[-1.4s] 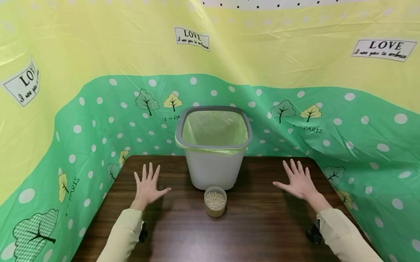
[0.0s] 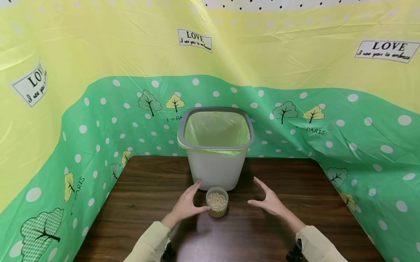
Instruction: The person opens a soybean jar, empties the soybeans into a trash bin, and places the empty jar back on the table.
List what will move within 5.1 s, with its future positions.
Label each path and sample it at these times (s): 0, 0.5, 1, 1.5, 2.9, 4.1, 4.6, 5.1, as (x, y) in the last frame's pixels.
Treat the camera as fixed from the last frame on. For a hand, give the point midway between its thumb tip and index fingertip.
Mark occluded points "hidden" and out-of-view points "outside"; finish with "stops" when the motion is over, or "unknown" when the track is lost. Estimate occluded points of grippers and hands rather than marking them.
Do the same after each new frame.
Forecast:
clear plastic soybean jar: (217, 204) (217, 204) (217, 204) (218, 203) (226, 180) stops
round translucent jar lid: (217, 197) (217, 197) (217, 197) (217, 198) (220, 176) (222, 176) (223, 173) (221, 173)
left hand: (211, 196) (218, 199) (219, 201) (220, 201) (222, 178) (223, 177) (222, 174) (219, 173)
right hand: (258, 190) (239, 201) (229, 204) (226, 205) (231, 179) (233, 180) (232, 176) (230, 176)

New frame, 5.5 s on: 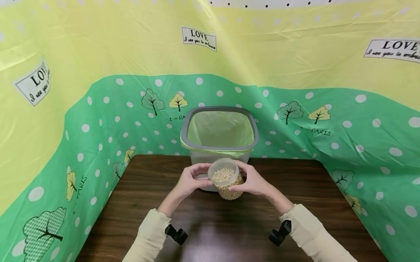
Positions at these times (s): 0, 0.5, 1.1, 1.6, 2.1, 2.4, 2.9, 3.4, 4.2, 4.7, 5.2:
clear plastic soybean jar: (227, 180) (226, 177) (227, 178) (227, 184) (226, 190) (227, 186) (228, 191) (228, 192) (226, 192) (229, 190) (243, 192)
round translucent jar lid: (223, 172) (222, 171) (223, 174) (222, 179) (222, 183) (222, 180) (223, 183) (224, 183) (221, 185) (211, 175) (190, 181)
left hand: (220, 175) (221, 174) (222, 176) (221, 180) (220, 182) (222, 180) (222, 181) (221, 183) (224, 184) (215, 175) (193, 182)
right hand: (232, 176) (231, 174) (233, 178) (231, 183) (231, 187) (232, 183) (233, 187) (234, 188) (232, 189) (235, 187) (250, 189)

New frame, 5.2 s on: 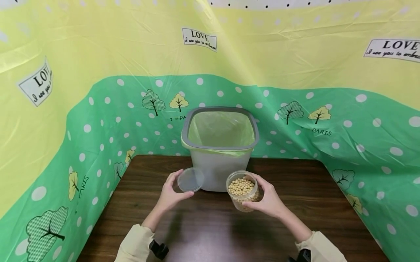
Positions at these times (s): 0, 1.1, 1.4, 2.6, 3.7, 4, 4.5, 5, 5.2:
clear plastic soybean jar: (243, 191) (250, 196) (253, 195) (267, 171) (263, 117) (260, 118) (258, 118) stops
round translucent jar lid: (190, 180) (183, 204) stops
left hand: (194, 182) (187, 205) (186, 208) (195, 138) stops
right hand: (250, 189) (259, 194) (262, 193) (277, 170) (273, 117) (268, 117) (265, 120) stops

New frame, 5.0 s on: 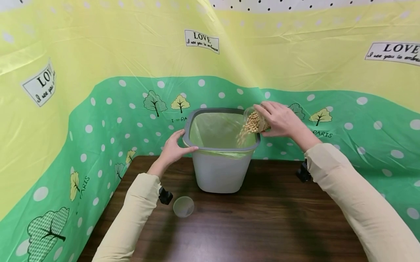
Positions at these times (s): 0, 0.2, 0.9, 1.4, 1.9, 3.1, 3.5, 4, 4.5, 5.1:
clear plastic soybean jar: (258, 119) (258, 118) (260, 115) (257, 112) (255, 111) (252, 105) (260, 112) (280, 132) (282, 164) hidden
right hand: (265, 121) (265, 119) (267, 118) (263, 115) (259, 114) (260, 113) (268, 116) (288, 133) (293, 160) unknown

